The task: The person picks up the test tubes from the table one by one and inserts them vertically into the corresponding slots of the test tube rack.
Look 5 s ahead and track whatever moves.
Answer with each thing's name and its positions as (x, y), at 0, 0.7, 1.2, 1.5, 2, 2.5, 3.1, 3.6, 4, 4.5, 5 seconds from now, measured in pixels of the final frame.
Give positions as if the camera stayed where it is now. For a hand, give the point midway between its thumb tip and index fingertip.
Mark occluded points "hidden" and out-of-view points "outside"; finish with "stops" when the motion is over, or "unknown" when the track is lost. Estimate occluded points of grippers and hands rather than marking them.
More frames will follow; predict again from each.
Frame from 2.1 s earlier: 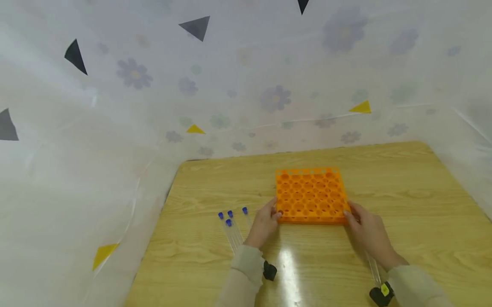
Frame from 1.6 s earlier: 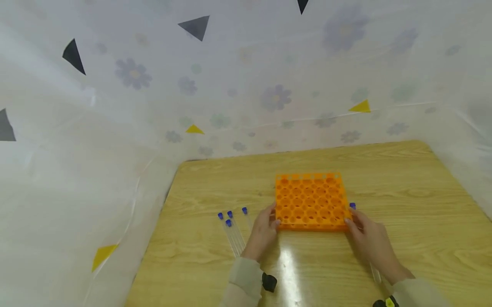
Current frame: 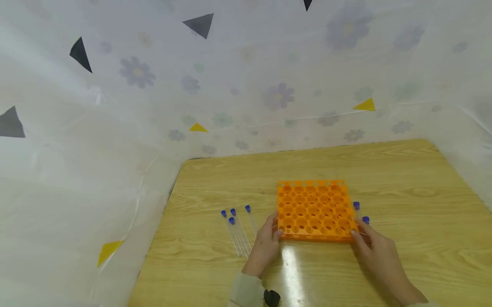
left hand: (282, 220) (282, 220) (282, 220) (282, 220) (282, 219) (275, 214) (254, 213) (259, 220) (260, 222) (260, 224) (262, 218)

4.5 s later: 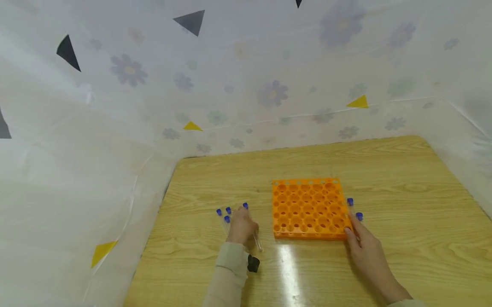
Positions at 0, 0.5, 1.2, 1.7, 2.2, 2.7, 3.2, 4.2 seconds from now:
clear test tube with blue cap: (253, 227) (256, 223) (253, 217) (254, 217) (256, 218) (258, 216) (262, 207) (271, 212)
left hand: (255, 223) (257, 217) (255, 207) (257, 206) (258, 208) (261, 205) (266, 199) (276, 209)
right hand: (350, 218) (351, 218) (345, 221) (341, 226) (337, 225) stops

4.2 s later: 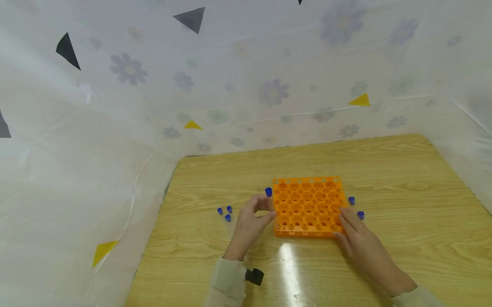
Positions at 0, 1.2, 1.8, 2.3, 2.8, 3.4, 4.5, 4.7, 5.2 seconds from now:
left hand: (278, 208) (280, 217) (281, 218) (281, 218) (281, 219) (281, 218) (247, 205) (240, 205) (230, 210)

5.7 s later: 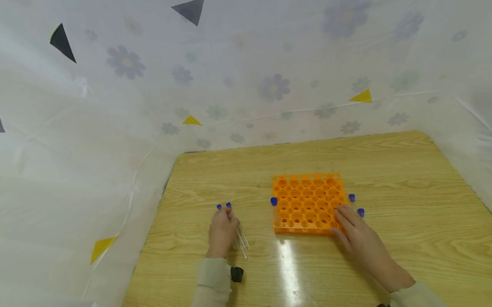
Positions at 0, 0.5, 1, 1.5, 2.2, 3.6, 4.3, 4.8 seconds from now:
clear test tube with blue cap: (238, 226) (240, 225) (242, 224) (243, 223) (245, 220) (256, 197) (266, 194) (269, 197)
left hand: (236, 215) (239, 216) (240, 217) (242, 218) (244, 215) (259, 191) (268, 190) (272, 195)

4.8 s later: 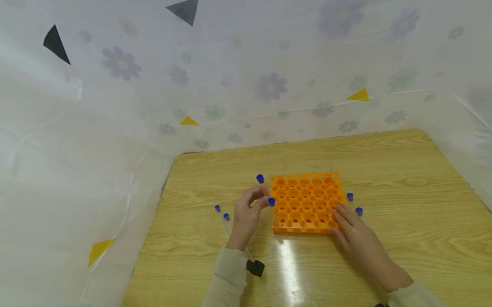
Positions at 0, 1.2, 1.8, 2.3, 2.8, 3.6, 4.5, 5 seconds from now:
clear test tube with blue cap: (267, 198) (272, 202) (273, 205) stops
left hand: (270, 195) (275, 197) (275, 200) (275, 202) (275, 202) (275, 203) (270, 202) (250, 200)

